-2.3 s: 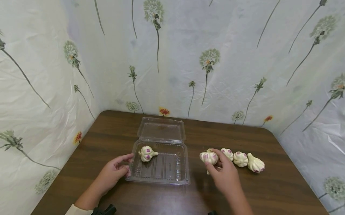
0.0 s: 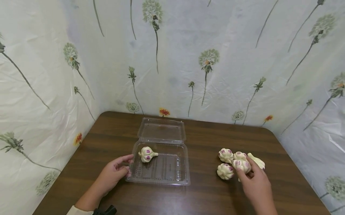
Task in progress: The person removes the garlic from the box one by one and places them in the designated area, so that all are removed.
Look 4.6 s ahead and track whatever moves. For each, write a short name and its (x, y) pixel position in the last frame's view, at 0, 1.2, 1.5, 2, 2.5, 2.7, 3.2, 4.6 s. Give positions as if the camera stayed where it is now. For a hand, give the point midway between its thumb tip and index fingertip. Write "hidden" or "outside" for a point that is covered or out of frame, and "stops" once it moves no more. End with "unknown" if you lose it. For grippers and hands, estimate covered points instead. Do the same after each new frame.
right hand: (245, 158) (245, 162) (245, 161) (244, 161) (245, 161) (247, 162) (253, 160) (201, 149)

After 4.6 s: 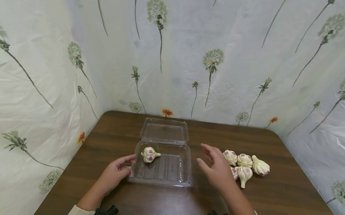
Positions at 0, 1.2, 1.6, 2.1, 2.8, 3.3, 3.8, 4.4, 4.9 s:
right hand: (204, 150) (179, 150) (172, 151) (169, 151) (166, 149) (162, 149) (159, 152) (158, 155) (157, 158)

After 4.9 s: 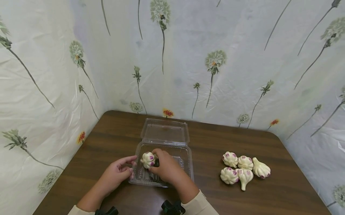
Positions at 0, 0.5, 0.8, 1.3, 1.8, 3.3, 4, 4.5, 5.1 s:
white garlic bulb with purple spots: (148, 160) (147, 162) (147, 164) (148, 161) (148, 159) (161, 153) (169, 148) (175, 149) (182, 151)
right hand: (158, 159) (155, 160) (155, 160) (156, 158) (157, 156) (169, 151) (176, 148) (183, 148) (190, 150)

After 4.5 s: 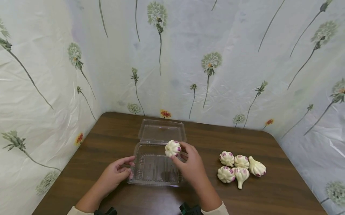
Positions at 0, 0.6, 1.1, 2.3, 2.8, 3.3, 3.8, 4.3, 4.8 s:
white garlic bulb with purple spots: (173, 149) (180, 150) (187, 153) (201, 158) (211, 161) (224, 162) (239, 165) (255, 167) (262, 173)
right hand: (180, 148) (187, 149) (194, 152) (207, 158) (217, 159) (230, 161) (245, 163) (261, 165) (269, 171)

